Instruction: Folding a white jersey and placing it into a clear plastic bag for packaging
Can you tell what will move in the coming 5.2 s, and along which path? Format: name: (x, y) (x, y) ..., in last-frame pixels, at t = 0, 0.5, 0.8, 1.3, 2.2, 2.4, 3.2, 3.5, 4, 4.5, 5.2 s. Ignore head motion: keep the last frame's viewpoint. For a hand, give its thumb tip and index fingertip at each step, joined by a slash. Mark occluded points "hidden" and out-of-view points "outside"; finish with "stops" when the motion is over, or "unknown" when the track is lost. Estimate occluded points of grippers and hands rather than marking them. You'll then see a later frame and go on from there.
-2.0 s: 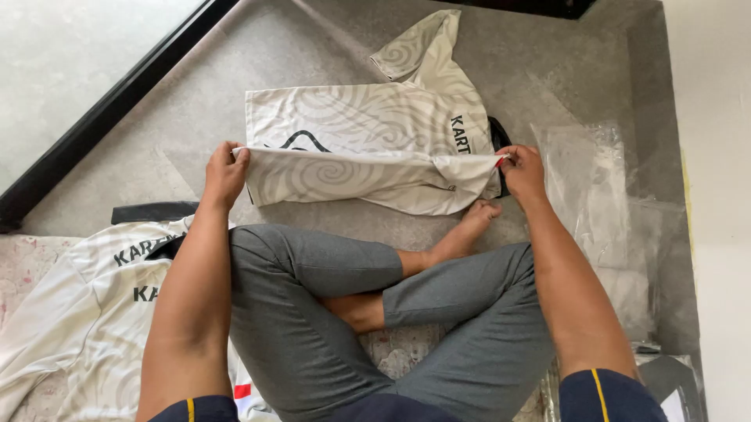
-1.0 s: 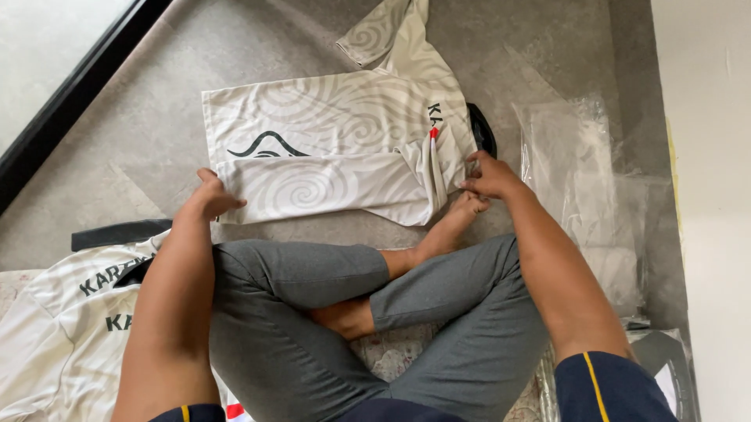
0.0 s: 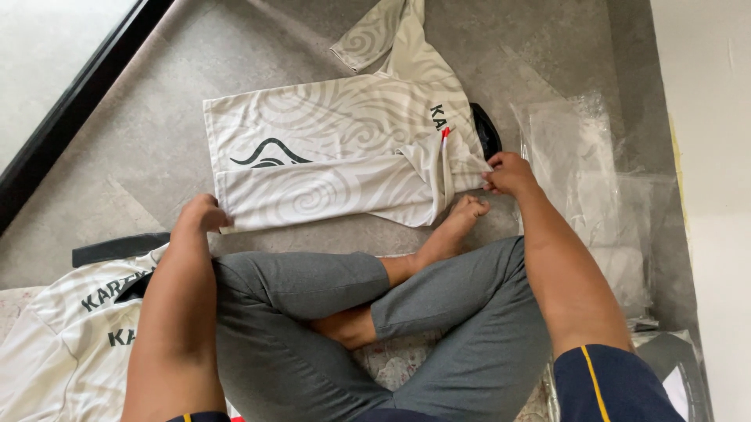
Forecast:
left hand: (228, 222)/(221, 219) (235, 198)/(204, 186) (230, 203)/(213, 201) (229, 204)/(200, 194) (237, 213)/(202, 195) (233, 220)/(220, 210) (228, 196)/(204, 186) (232, 181)/(224, 171) (236, 176)/(222, 161) (247, 181)/(236, 165) (240, 183)/(232, 172)
right hand: (484, 176)/(488, 166) (470, 163)/(467, 146) (476, 156)/(474, 146) (478, 154)/(473, 145) (489, 182)/(491, 170) (491, 181)/(494, 173) (479, 160)/(481, 144) (468, 164)/(465, 156) (466, 165)/(464, 153) (464, 157)/(461, 145) (469, 141)/(467, 138)

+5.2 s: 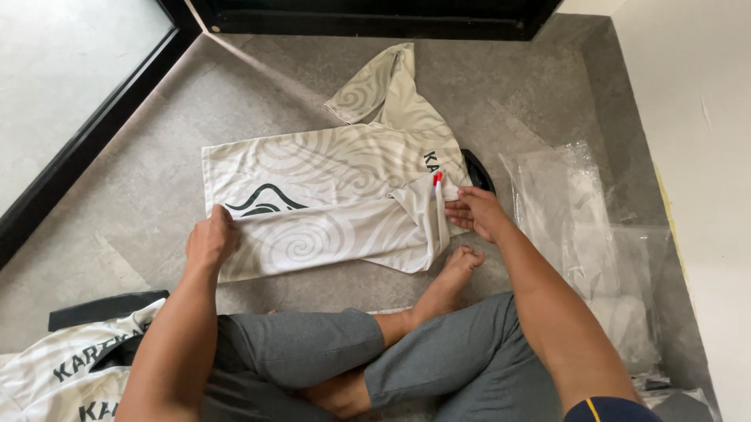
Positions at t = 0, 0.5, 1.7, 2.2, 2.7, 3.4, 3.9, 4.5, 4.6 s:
white patterned jersey: (339, 198) (341, 196) (357, 193) (347, 195) (347, 191) (346, 200) stops
left hand: (235, 238)/(227, 227) (251, 231)/(236, 220) (326, 244)/(321, 225) (293, 253)/(287, 245) (279, 266)/(272, 242) (274, 277)/(271, 260) (270, 261)/(265, 255) (270, 260)/(265, 252) (276, 260)/(270, 250)
right hand: (462, 194)/(459, 190) (469, 193)/(469, 185) (472, 205)/(472, 193) (473, 205)/(473, 201) (473, 211)/(477, 197) (419, 214)/(414, 196) (435, 199)/(436, 195) (431, 194)/(431, 184) (425, 191)/(427, 176)

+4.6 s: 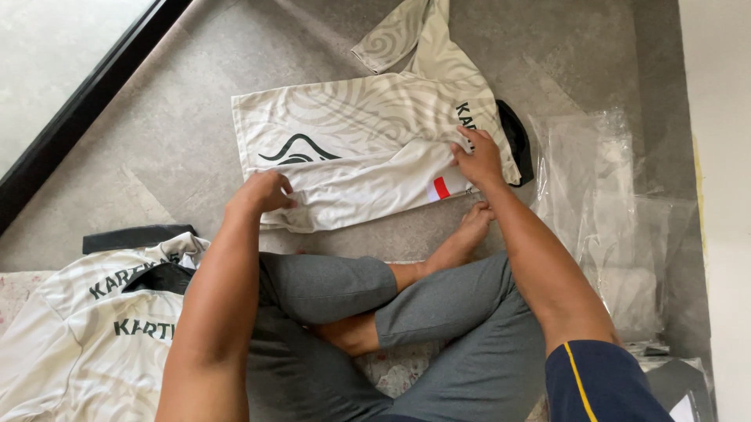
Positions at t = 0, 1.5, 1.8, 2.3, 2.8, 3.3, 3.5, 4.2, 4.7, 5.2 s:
white patterned jersey: (372, 149) (372, 145) (370, 147) (356, 143) (357, 143) (357, 144) (360, 145) stops
left hand: (295, 206)/(288, 196) (255, 211)/(223, 193) (256, 219)/(228, 209) (226, 206)/(202, 189) (232, 212)/(211, 196) (230, 210)/(210, 195) (234, 223)/(214, 203) (235, 216)/(223, 216) (240, 212)/(227, 198) (237, 223)/(217, 204)
right hand: (452, 147)/(455, 132) (521, 174)/(526, 161) (517, 183)/(520, 170) (495, 183)/(499, 172) (496, 193)/(499, 182) (503, 191)/(502, 182) (505, 190)/(505, 187) (495, 189)/(499, 189) (497, 185)/(498, 181) (500, 190)/(501, 189)

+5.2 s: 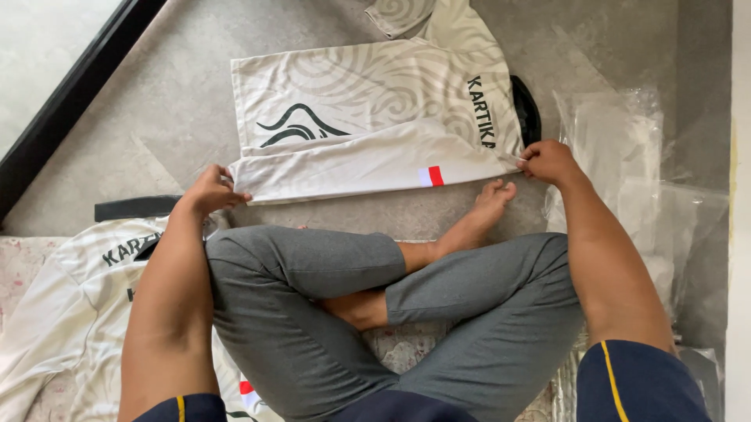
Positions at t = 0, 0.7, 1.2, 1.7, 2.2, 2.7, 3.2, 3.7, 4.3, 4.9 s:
left hand: (248, 197)/(229, 177) (255, 173)/(242, 156) (251, 168)/(243, 148) (265, 163)/(258, 154) (265, 165)/(261, 153) (264, 162)/(260, 150) (287, 163)/(286, 151) (284, 156)/(279, 149) (277, 161)/(269, 146) (279, 174)/(265, 155)
right hand: (521, 167)/(521, 166) (482, 156)/(484, 146) (481, 144)/(481, 138) (475, 148)/(478, 144) (480, 157)/(483, 158) (514, 154)/(513, 148) (482, 153)/(488, 150) (484, 141)/(489, 140) (510, 149)/(509, 148) (504, 171)/(504, 171)

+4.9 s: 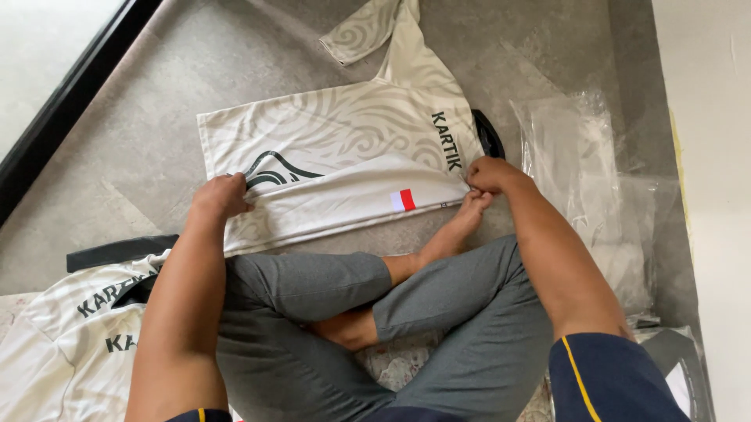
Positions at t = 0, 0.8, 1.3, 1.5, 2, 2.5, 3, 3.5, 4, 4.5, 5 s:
white patterned jersey: (343, 163) (337, 155) (337, 141) (334, 146) (343, 178) (347, 181) (343, 181) (337, 181) (345, 181) stops
left hand: (253, 209)/(237, 192) (187, 111)/(175, 92) (175, 111)/(169, 90) (170, 153)/(168, 141) (227, 192)/(227, 172) (230, 183)/(236, 175) (232, 179)/(233, 177) (231, 176)/(228, 176) (221, 178)/(223, 176) (220, 182)/(223, 174) (218, 174)/(215, 170)
right hand: (469, 183)/(469, 183) (463, 67)/(471, 56) (478, 49)/(480, 39) (481, 89)/(477, 75) (418, 96)/(432, 66) (437, 130)/(435, 123) (382, 119)/(388, 108) (400, 152)/(397, 130) (367, 194)/(362, 178) (402, 179)/(396, 168) (456, 133)/(458, 129)

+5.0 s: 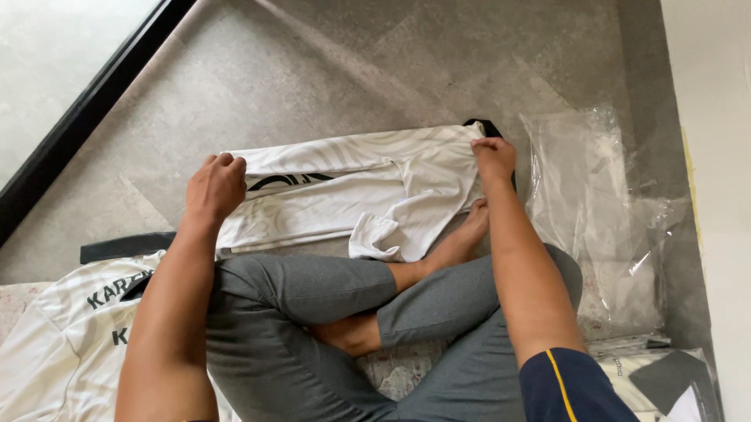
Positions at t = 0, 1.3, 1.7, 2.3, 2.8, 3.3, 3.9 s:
left hand: (238, 176)/(236, 172) (207, 158)/(197, 141) (242, 202)/(239, 187) (232, 199)/(231, 194) (240, 210)/(238, 199) (252, 196)/(233, 157) (254, 197)/(226, 158)
right hand: (473, 146)/(474, 141) (497, 114)/(497, 107) (399, 184)/(401, 170) (404, 178)/(403, 168) (402, 185)/(408, 183) (444, 151)/(468, 128) (439, 164)/(467, 126)

